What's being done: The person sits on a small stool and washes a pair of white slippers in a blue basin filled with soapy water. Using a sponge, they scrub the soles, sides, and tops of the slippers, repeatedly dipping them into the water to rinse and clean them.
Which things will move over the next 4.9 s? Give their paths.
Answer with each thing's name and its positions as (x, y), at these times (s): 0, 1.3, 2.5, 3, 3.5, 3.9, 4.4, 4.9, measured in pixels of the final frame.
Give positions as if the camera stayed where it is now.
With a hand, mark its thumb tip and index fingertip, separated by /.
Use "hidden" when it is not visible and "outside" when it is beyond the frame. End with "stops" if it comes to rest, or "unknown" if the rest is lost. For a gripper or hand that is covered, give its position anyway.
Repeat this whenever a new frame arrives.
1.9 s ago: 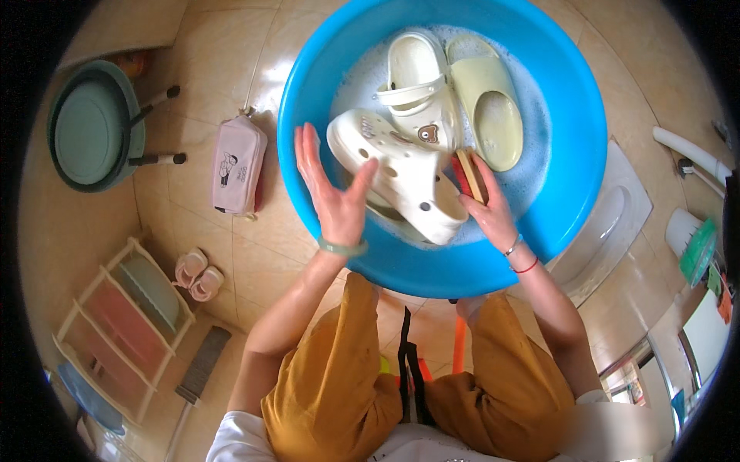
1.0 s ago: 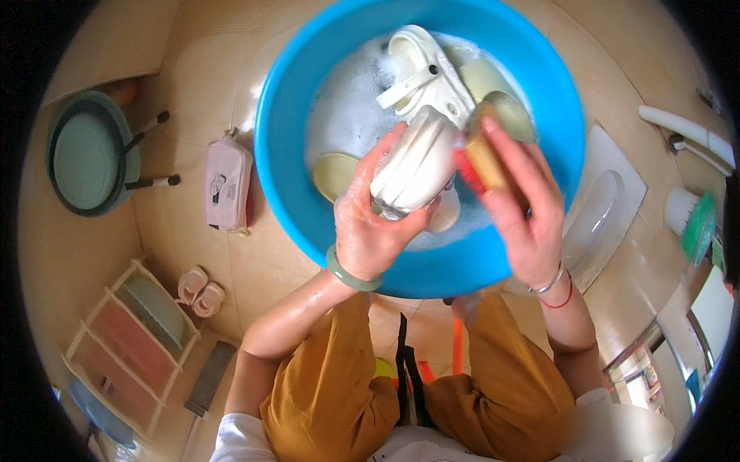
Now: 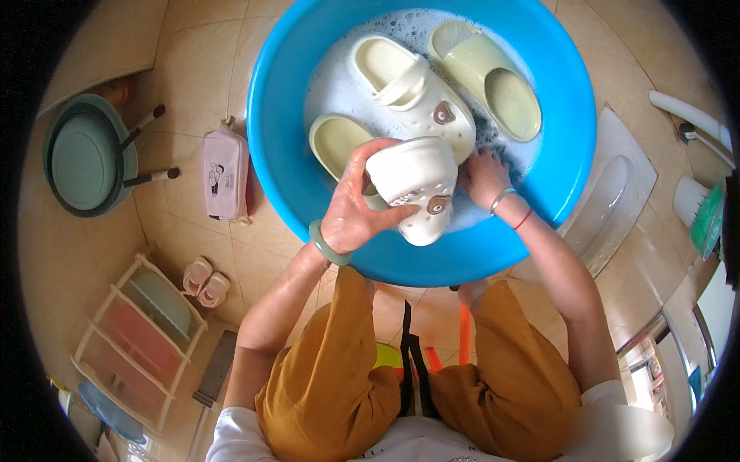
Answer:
white clog with bear charm: (416, 185) hidden hidden hidden hidden hidden hidden (423, 205)
wooden scrub brush with red bristles: hidden (393, 232) (448, 204) (433, 206) (424, 205) (399, 220) (418, 210) (476, 182)
left hand: (417, 213)/(390, 144) (438, 234)/(440, 197) (445, 231)/(443, 189) (439, 234)/(443, 194) (440, 230)/(436, 184) (439, 223)/(434, 181) (445, 232)/(434, 180) (434, 222)/(418, 172)
right hand: (464, 176)/(466, 147) (418, 256)/(388, 226) (445, 230)/(427, 189) (435, 233)/(413, 195) (426, 230)/(407, 194) (410, 244)/(384, 210) (416, 240)/(394, 207) (462, 212)/(451, 171)

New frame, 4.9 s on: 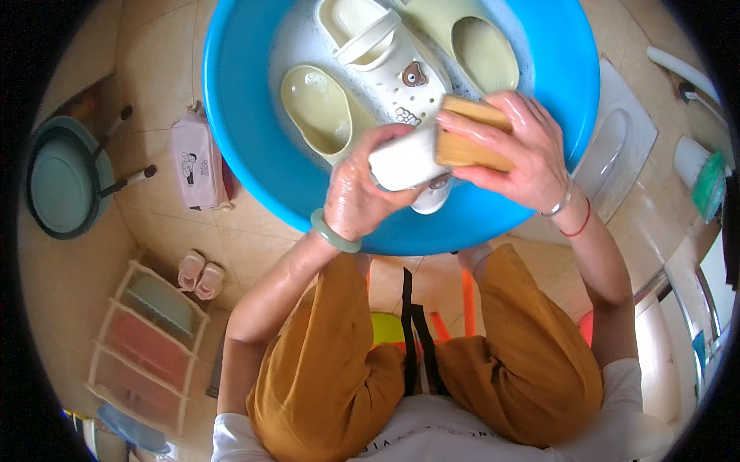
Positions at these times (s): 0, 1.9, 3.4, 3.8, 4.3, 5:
white clog with bear charm: (414, 165) hidden (420, 151) (398, 129) (420, 157) (426, 168)
wooden scrub brush with red bristles: (474, 135) (444, 160) (401, 61) (464, 108) (447, 112) (442, 117)
left hand: (428, 183)/(405, 128) (447, 194)/(433, 140) (420, 128)/(389, 89) (410, 144)/(374, 96) (440, 160)/(422, 105) (438, 139)/(432, 107)
right hand: (459, 171)/(443, 123) (433, 197)/(408, 150) (383, 90)/(383, 37) (459, 120)/(455, 84) (437, 141)/(437, 80) (426, 152)/(426, 93)

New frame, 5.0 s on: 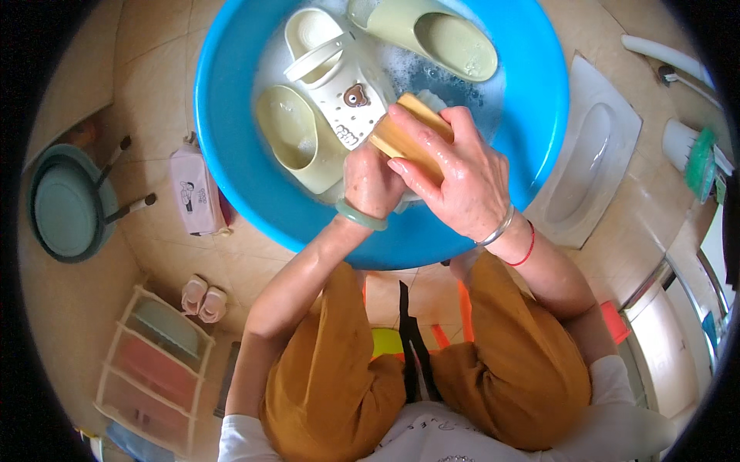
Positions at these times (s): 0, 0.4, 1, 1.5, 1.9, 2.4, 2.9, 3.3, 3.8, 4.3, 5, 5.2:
white clog with bear charm: (407, 185) (402, 156) (390, 169) (405, 189) hidden hidden hidden (381, 198) (383, 180) (373, 173) (372, 182) (372, 184)
wooden scrub brush with red bristles: (413, 136) (430, 117) (458, 128) (454, 146) (375, 185) (345, 210) (342, 216) (405, 179) (441, 169) (447, 120) (350, 179) (434, 160)
left hand: (416, 156)/(408, 126) (418, 166)/(394, 122) (407, 206)/(378, 141) (419, 200)/(405, 156) (415, 207)/(408, 167) (394, 213)/(390, 165) (398, 196)/(389, 156) (404, 209)/(396, 165) (401, 199)/(382, 151) (379, 198)/(341, 150) (374, 195)/(352, 157) (376, 202)/(340, 163)
right hand: (402, 170)/(395, 116) (420, 133)/(423, 89) (447, 158)/(445, 96) (440, 183)/(424, 143) (390, 215)/(359, 179) (366, 236)/(337, 206) (362, 242)/(328, 215) (398, 225)/(370, 188) (428, 210)/(409, 168) (447, 141)/(437, 112) (355, 214)/(325, 172) (414, 188)/(408, 145)

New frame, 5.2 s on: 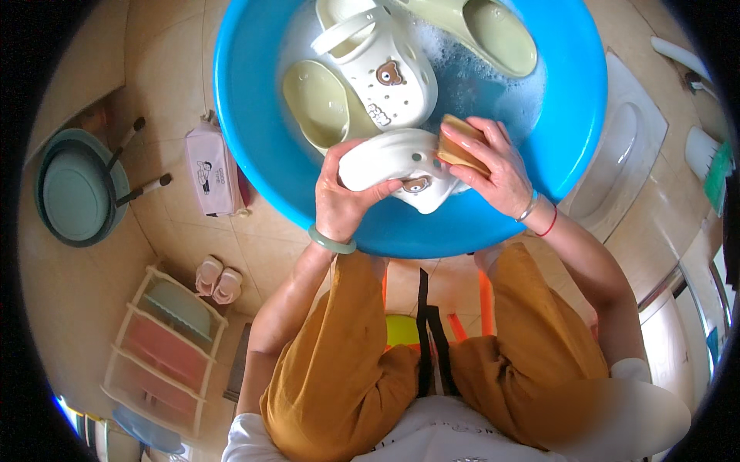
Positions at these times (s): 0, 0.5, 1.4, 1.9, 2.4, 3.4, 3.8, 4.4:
white clog with bear charm: (399, 167) (399, 158) (405, 160) (409, 160) (431, 145) (434, 157) stops
wooden scrub brush with red bristles: (465, 146) (473, 131) (460, 119) (443, 118) (500, 99) (482, 97) stops
left hand: (403, 186)/(366, 144) (393, 177)/(349, 141) (387, 196)/(362, 143) (393, 184)/(373, 144) (405, 188)/(377, 135) (332, 160)/(348, 83) (400, 312)/(408, 229) outside/(373, 343)
right hand: (443, 174)/(438, 128) (452, 150)/(450, 110) (444, 134)/(444, 92) (440, 136)/(440, 106) (490, 109)/(501, 79) (596, 122)/(539, 107) (633, 247)/(556, 202) unknown

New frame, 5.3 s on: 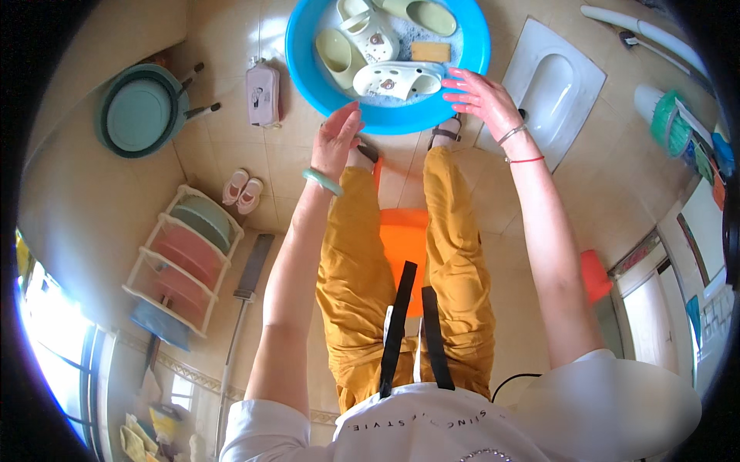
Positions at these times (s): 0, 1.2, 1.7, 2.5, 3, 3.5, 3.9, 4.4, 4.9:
white clog with bear charm: (370, 29) (370, 29) (370, 29) (370, 29) (370, 29) (370, 29) (371, 43) (407, 51) (398, 53)
wooden scrub brush with red bristles: (430, 52) (430, 52) (433, 57) (433, 42) (413, 64) (428, 59) (419, 61) (448, 65) (433, 54)
left hand: (355, 113)/(359, 105) (359, 117)/(357, 110) (401, 105)/(412, 69) (399, 89)/(390, 74) (387, 73)/(408, 78) (396, 84)/(387, 67) (384, 46)/(366, 32) (385, 45)/(395, 45) (388, 55)/(398, 47)
right hand: (467, 69)/(448, 72) (428, 88)/(429, 87) (422, 61)/(424, 44) (420, 49)/(430, 43) (400, 78)/(408, 49) (416, 66)/(427, 42) (422, 66)/(418, 47) (441, 44)/(438, 41) (431, 34)/(425, 35)

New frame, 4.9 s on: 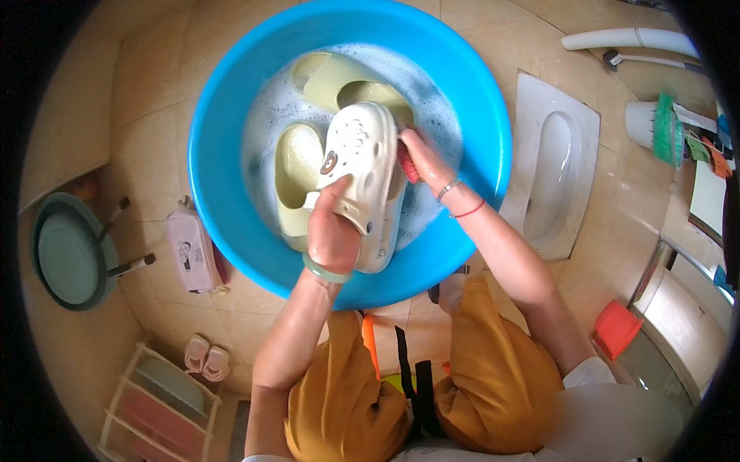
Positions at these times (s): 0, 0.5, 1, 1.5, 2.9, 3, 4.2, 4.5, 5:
white clog with bear charm: (356, 171) (369, 200) (375, 208) (375, 206) (327, 212) (328, 218) (360, 210) (342, 234) (359, 218)
wooden scrub brush with red bristles: (408, 159) (366, 137) (360, 150) (361, 135) (353, 175) (348, 180) (395, 128) (342, 201) (342, 219)
left hand: (341, 180)/(355, 161) (344, 178)/(368, 159) (343, 185)/(365, 167) (344, 186)/(367, 170) (364, 207)/(368, 200) (367, 209)/(370, 204) (388, 219)/(390, 211) (384, 216)/(383, 202) (393, 224)/(387, 204)
right hand: (399, 127)/(390, 131) (361, 153)/(365, 120) (354, 166)/(356, 137) (353, 156)/(358, 127) (352, 197)/(346, 167) (354, 190)/(350, 161) (387, 133)/(393, 118) (351, 206)/(346, 175) (349, 228)/(338, 200)

